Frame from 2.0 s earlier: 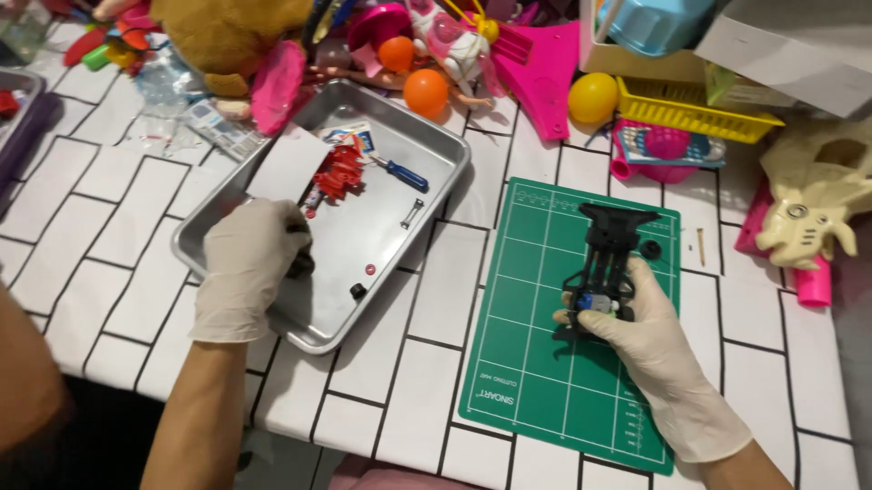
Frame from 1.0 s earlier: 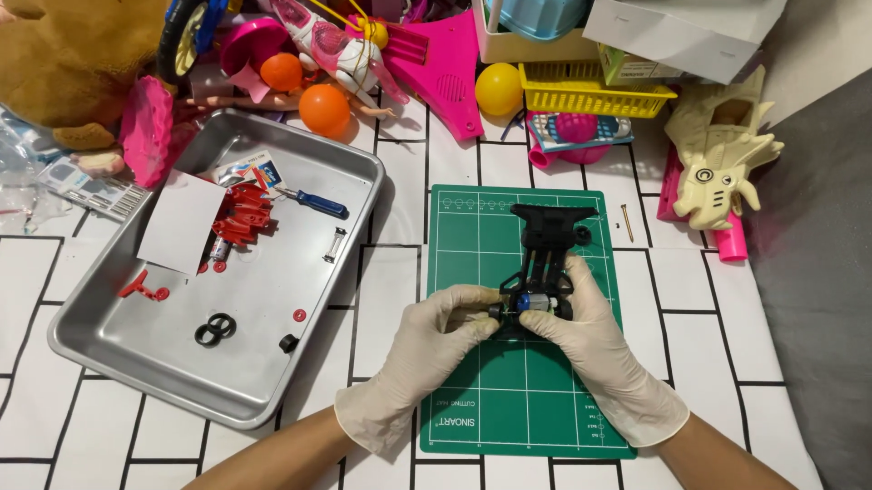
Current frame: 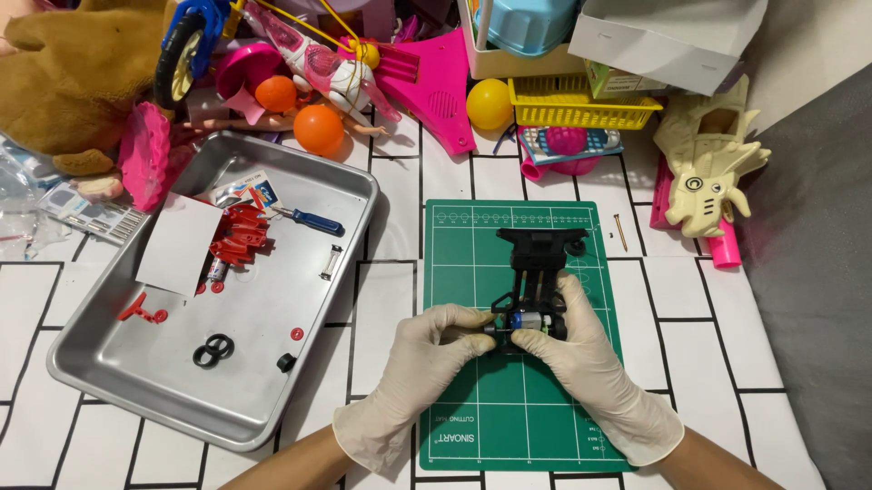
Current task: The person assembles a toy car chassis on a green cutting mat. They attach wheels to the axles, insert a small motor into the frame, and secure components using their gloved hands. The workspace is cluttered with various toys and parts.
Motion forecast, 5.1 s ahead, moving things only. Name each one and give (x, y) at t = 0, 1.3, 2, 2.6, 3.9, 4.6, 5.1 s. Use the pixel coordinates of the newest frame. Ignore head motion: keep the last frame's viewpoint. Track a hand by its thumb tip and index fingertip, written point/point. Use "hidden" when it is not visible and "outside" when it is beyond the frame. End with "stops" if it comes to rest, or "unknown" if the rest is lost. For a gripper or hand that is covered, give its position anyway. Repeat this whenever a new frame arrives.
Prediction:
black toy car chassis: (535, 286) (530, 292) (530, 291) (530, 287) (520, 275) (548, 267) (546, 266)
small black wheel hub: (489, 329) (489, 330) (490, 331) (492, 327) (488, 318) (511, 320) (511, 318)
left hand: (492, 343)/(489, 319) (491, 338)/(490, 326) (493, 343)/(488, 322) (496, 340)/(491, 318) (493, 335)/(487, 314) (470, 353)/(461, 330) (221, 362)/(203, 313)

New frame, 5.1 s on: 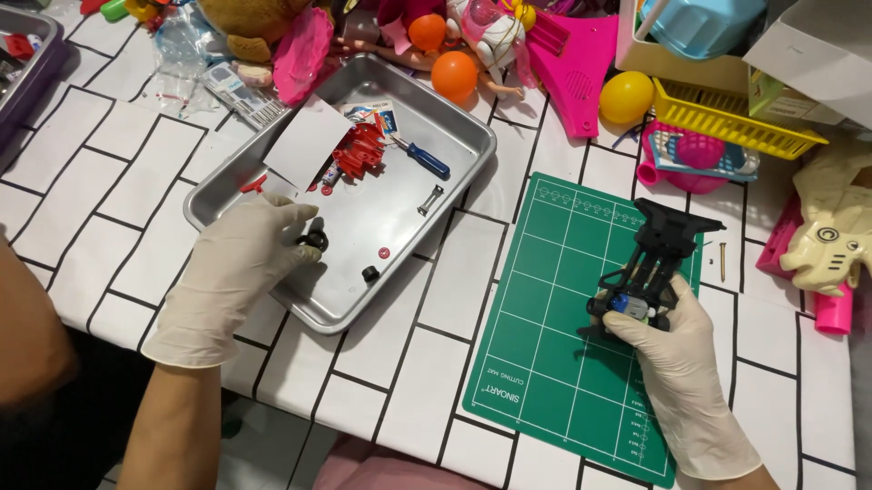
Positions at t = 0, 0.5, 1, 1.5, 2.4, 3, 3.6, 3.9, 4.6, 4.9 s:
small black wheel hub: (595, 306) (599, 301) (605, 290) hidden hidden hidden hidden hidden hidden hidden
black rubber tire ring: (315, 231) (440, 252) (588, 277) (597, 291) stops
left hand: (318, 258)/(315, 211) (403, 250)/(424, 219) (601, 284)/(597, 253) (589, 298)/(595, 272) (590, 310)/(600, 280) (590, 310)/(597, 279) (591, 306)/(598, 281) stops
right hand: (607, 312)/(633, 266) (610, 310)/(636, 263) (608, 301)/(649, 258) (605, 301)/(631, 257) (603, 305)/(628, 265) (601, 306)/(629, 275) (603, 313)/(637, 276) (600, 312)/(634, 279) (601, 306)/(627, 272) (601, 306)/(629, 272)

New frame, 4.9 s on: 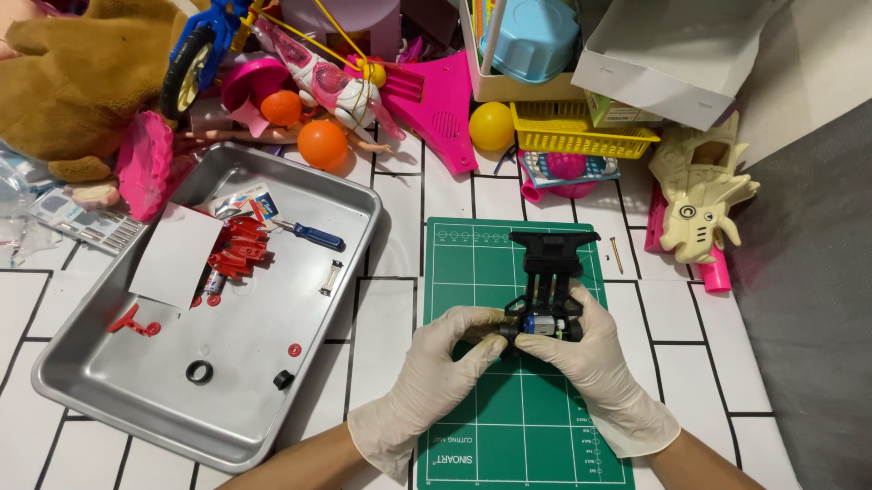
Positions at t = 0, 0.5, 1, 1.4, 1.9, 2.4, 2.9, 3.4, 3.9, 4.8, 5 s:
black toy car chassis: (549, 286) (547, 282) (537, 278) (529, 252) (534, 251) (541, 259) stops
black rubber tire ring: (508, 329) (508, 328) (502, 321) (493, 293) (501, 294) (502, 300) stops
left hand: (501, 342)/(503, 319) (503, 346)/(501, 315) (496, 335)/(497, 305) (490, 306)/(488, 277) (503, 305)/(493, 280) (504, 309)/(495, 290) (499, 309)/(494, 286) (499, 309)/(495, 288) (503, 308)/(500, 294) (503, 312)/(496, 291) (505, 320)/(493, 291)
right hand: (518, 338)/(535, 293) (518, 335)/(535, 289) (512, 327)/(528, 280) (504, 296)/(521, 256) (502, 303)/(527, 252) (503, 311)/(537, 264) (503, 309)/(534, 262) (504, 309)/(533, 264) (506, 314)/(539, 270) (503, 309)/(533, 265) (505, 311)/(534, 265)

